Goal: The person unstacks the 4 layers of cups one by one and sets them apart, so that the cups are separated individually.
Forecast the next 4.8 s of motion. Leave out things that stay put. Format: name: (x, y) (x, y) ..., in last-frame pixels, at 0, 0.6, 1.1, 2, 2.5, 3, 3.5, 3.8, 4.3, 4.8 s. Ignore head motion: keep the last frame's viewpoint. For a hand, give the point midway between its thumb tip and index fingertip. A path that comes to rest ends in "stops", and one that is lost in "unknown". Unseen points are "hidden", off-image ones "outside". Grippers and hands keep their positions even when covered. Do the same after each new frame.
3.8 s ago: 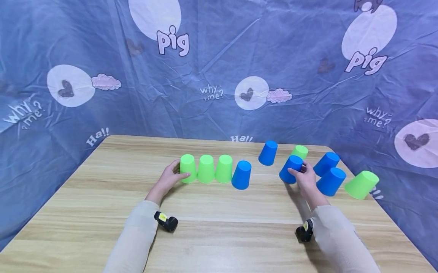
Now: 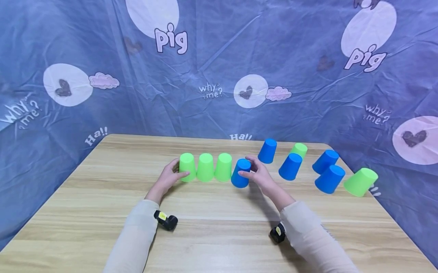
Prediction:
blue plastic cup: (241, 173) (241, 174) (241, 173) (241, 172) (242, 170) (247, 168) (255, 165) (259, 166) (270, 169) (281, 174)
right hand: (247, 165) (246, 169) (247, 170) (247, 169) (248, 166) (254, 164) (262, 162) (267, 162) (278, 167) (290, 170)

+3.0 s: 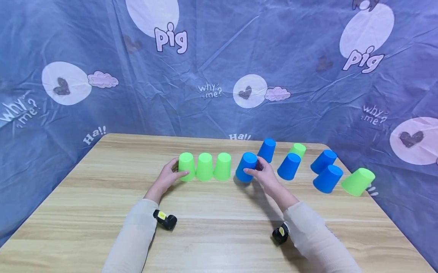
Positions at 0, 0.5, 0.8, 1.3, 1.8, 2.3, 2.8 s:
blue plastic cup: (246, 168) (254, 165) (258, 166) (270, 169) (280, 174) (288, 179) (299, 182)
right hand: (253, 164) (261, 161) (266, 162) (277, 167) (289, 170) (297, 175) (308, 178)

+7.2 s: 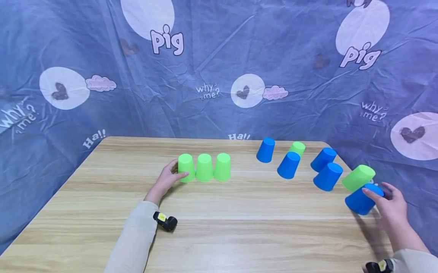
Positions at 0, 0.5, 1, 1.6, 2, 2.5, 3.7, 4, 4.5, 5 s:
right hand: (383, 186) (382, 177) (375, 162) (347, 147) (326, 140) (304, 138) (250, 149) (240, 154) (230, 161) (228, 162)

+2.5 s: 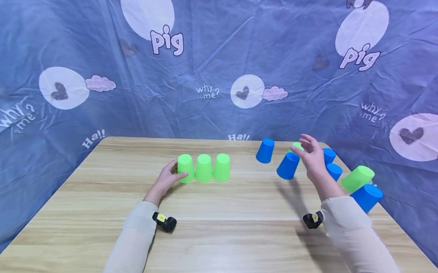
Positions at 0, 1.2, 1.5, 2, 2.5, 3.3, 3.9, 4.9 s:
green plastic cup: (222, 168) (222, 168) (222, 168) (222, 168) (221, 168) (221, 167) (226, 166) (242, 156)
right hand: (304, 139) (250, 150) (240, 154) (230, 161) (227, 163) (227, 163) (233, 161) (249, 151)

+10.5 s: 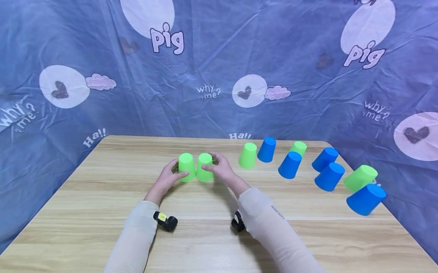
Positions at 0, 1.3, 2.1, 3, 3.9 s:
green plastic cup: (205, 168) (209, 165) (221, 163) (245, 167) (279, 179)
right hand: (208, 160) (213, 160) (227, 158) (252, 162) (289, 174)

